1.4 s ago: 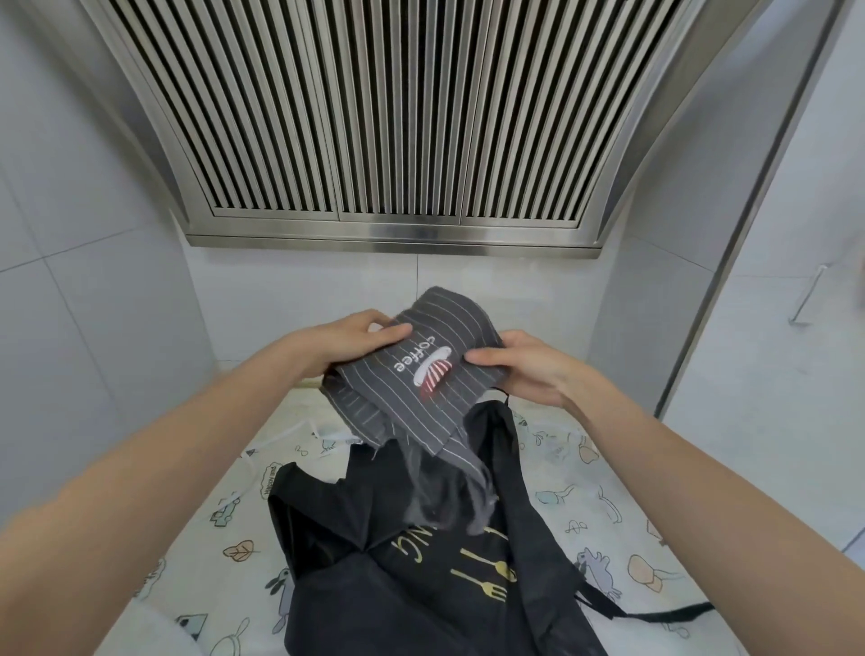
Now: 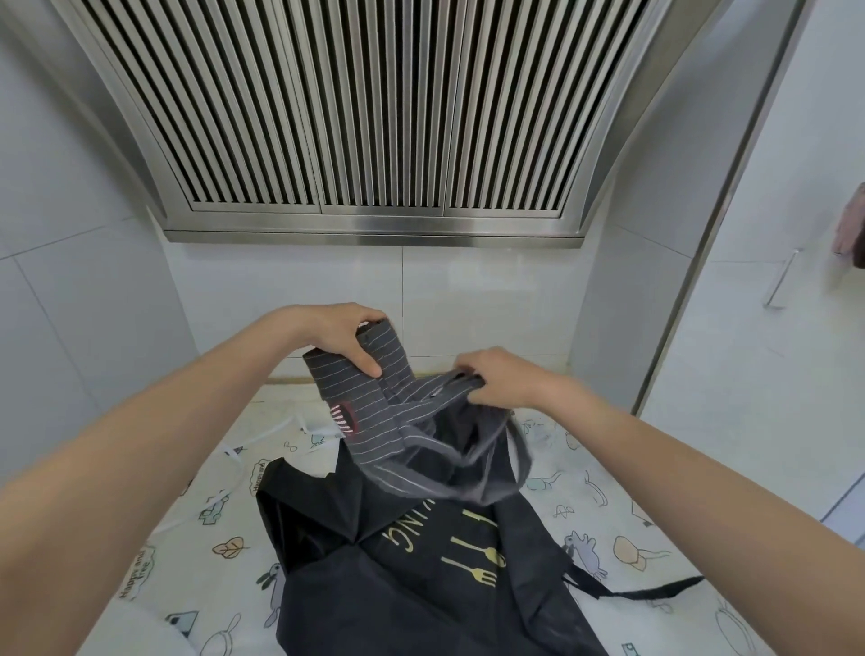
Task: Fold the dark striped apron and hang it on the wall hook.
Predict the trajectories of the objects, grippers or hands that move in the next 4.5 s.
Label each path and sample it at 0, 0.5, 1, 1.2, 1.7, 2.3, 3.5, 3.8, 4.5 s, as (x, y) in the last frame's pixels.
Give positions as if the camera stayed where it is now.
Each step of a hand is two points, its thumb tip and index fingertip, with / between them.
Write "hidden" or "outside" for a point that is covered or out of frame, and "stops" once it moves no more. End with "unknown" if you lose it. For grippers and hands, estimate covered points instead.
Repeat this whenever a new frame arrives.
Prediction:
dark gray striped apron: (412, 422) (409, 419) (402, 370) (400, 384) (386, 327) (389, 358) (468, 381) (483, 409) (471, 430)
left hand: (382, 374)/(393, 342) (394, 385)/(410, 353) (359, 341)/(376, 331) (349, 356)/(375, 340) (327, 322)/(358, 317) (371, 311)/(364, 306) (399, 350)/(402, 341) (462, 349)/(456, 306) (480, 378)/(486, 372)
right hand: (470, 390)/(456, 379) (494, 312)/(484, 297) (466, 312)/(456, 307) (502, 295)/(504, 287) (507, 302)/(501, 344) (461, 352)/(440, 376) (475, 345)/(480, 316) (466, 372)/(463, 335) (490, 364)/(494, 379)

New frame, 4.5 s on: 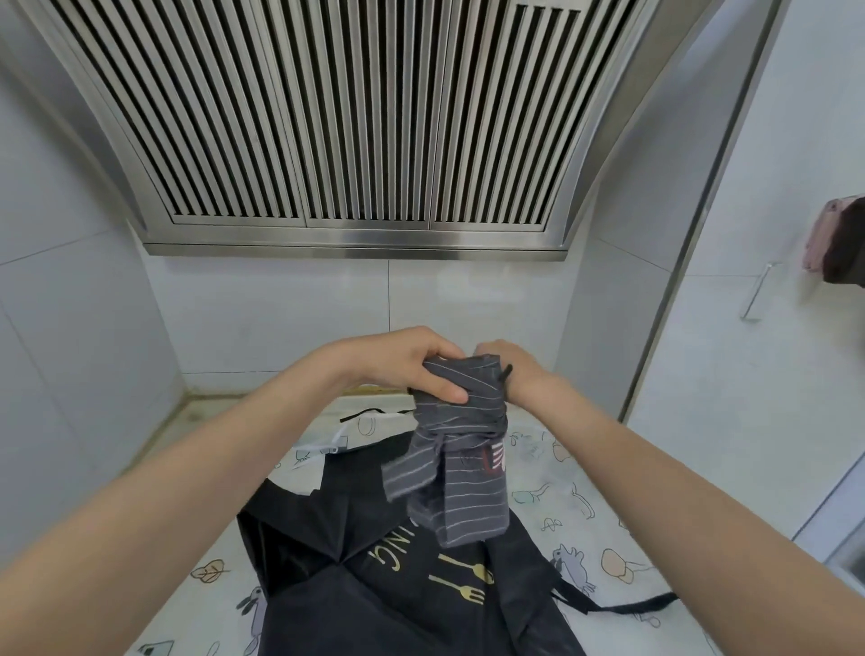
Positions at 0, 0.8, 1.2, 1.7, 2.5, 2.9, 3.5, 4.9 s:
dark gray striped apron: (457, 446) (420, 395) (425, 366) (395, 326) (433, 317) (413, 353) (377, 286) (380, 334)
left hand: (465, 395)/(471, 388) (418, 322)/(416, 334) (403, 298)/(400, 319) (347, 313)/(355, 314) (381, 313)/(396, 318) (370, 311)/(382, 302) (321, 267)/(321, 268) (380, 296)/(385, 292)
right hand: (475, 378)/(480, 394) (441, 337)/(435, 350) (463, 344)/(457, 342) (418, 387)/(422, 360) (528, 227)/(511, 242) (488, 289)/(485, 288) (444, 289)/(455, 289) (446, 279)/(437, 277)

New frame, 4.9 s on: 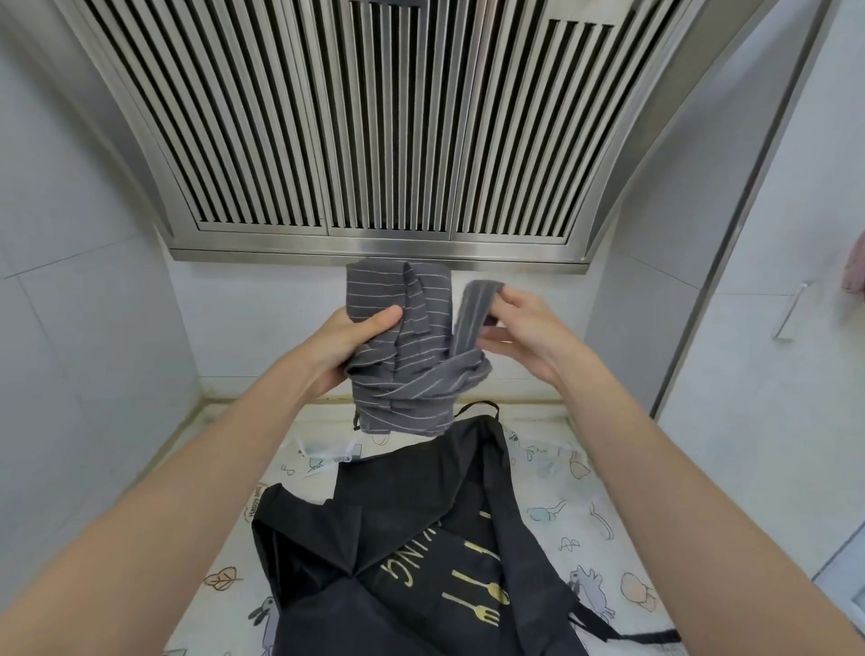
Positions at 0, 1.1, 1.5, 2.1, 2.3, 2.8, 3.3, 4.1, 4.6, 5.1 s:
dark gray striped apron: (403, 348) (471, 380) (427, 407) (359, 338) (375, 334) (429, 353) (362, 326) (414, 376) (417, 377) (461, 428)
left hand: (405, 310)/(410, 305) (488, 343)/(498, 326) (458, 412)/(454, 378) (365, 300)/(371, 308) (385, 295)/(386, 305) (447, 310)/(452, 293) (384, 291)/(371, 281) (431, 360)/(444, 333) (449, 367)/(439, 322) (461, 344)/(492, 336)
right hand: (472, 294)/(462, 291) (528, 331)/(497, 335) (510, 277)/(461, 316) (521, 342)/(525, 317) (500, 336)/(498, 325) (447, 370)/(427, 338) (482, 349)/(484, 330) (466, 296)/(429, 307) (444, 364)/(452, 363) (452, 389)/(459, 367)

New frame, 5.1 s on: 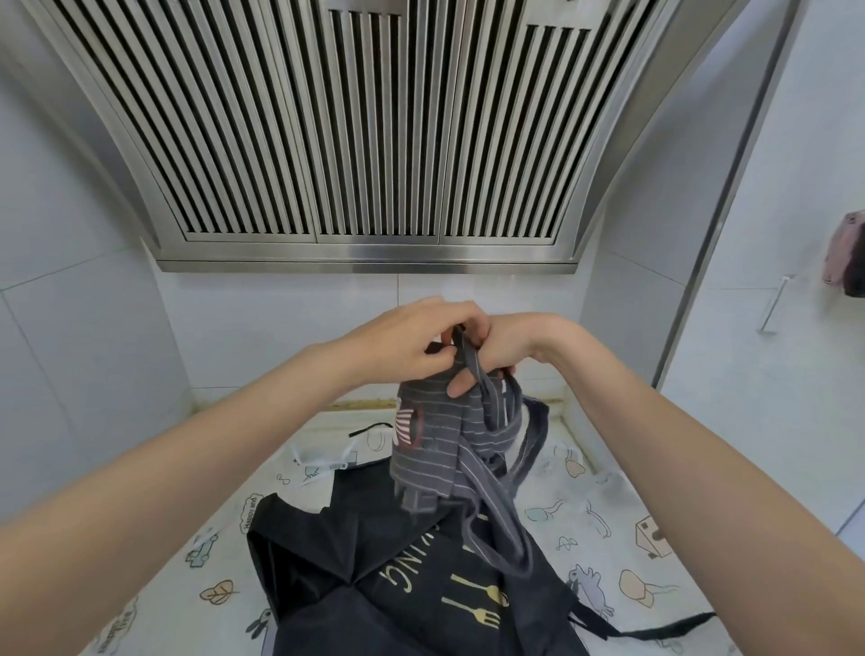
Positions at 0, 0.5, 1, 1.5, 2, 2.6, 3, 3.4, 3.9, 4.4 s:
dark gray striped apron: (453, 430) (460, 427) (469, 411) (402, 334) (361, 371) (416, 359) (464, 413) (471, 445) (461, 420) (462, 432)
left hand: (450, 347)/(481, 338) (442, 330)/(404, 357) (466, 379)/(451, 380) (412, 312)/(402, 314) (375, 359)/(372, 350) (417, 350)/(419, 328) (439, 327)/(439, 300) (483, 344)/(478, 331) (479, 300)/(446, 322) (460, 312)/(436, 347)
right hand: (443, 392)/(449, 369) (465, 391)/(451, 382) (479, 373)/(468, 367) (449, 364)/(462, 349) (518, 276)/(529, 302) (497, 250)/(464, 271) (448, 369)/(472, 358) (464, 392)/(447, 376) (466, 363)/(459, 354) (483, 380)/(470, 369)

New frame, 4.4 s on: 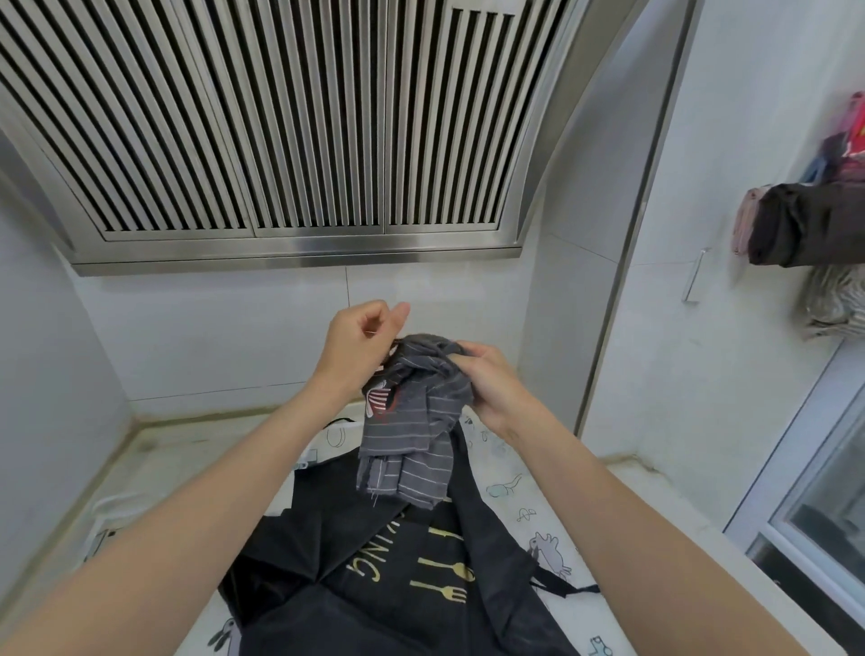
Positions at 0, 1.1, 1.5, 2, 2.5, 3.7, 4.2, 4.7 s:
dark gray striped apron: (414, 419) (429, 357) (452, 374) (453, 348) (478, 320) (782, 236) (798, 221) outside
left hand: (404, 301)/(381, 337) (430, 345)/(417, 322) (444, 333)/(458, 340) (419, 326)/(428, 337) (444, 313)/(433, 288) (717, 245)/(719, 225) (730, 217)/(741, 186) (847, 61)/(816, 39)
right hand: (432, 366)/(418, 357) (434, 331)/(429, 337) (445, 335)/(436, 326) (466, 358)/(461, 351) (513, 354)/(537, 292) (776, 192)/(769, 204) (770, 211)/(791, 211) outside

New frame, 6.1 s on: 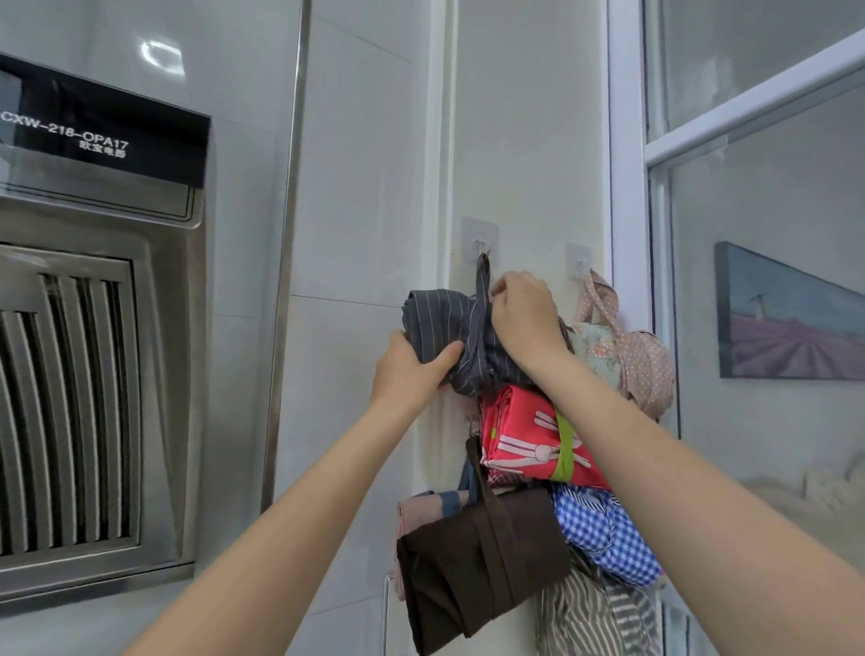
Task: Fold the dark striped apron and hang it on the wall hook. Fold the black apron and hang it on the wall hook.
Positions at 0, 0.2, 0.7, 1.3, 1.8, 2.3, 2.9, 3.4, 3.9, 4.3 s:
dark gray striped apron: (476, 341) (477, 339) (427, 348) (427, 348) (427, 348) (427, 348) (427, 348) (427, 348) hidden hidden
left hand: (461, 341)/(429, 339) (441, 325)/(394, 327) (123, 603)/(142, 561) unknown
right hand: (509, 288)/(498, 288) (530, 288)/(514, 287) (139, 505)/(134, 507) unknown

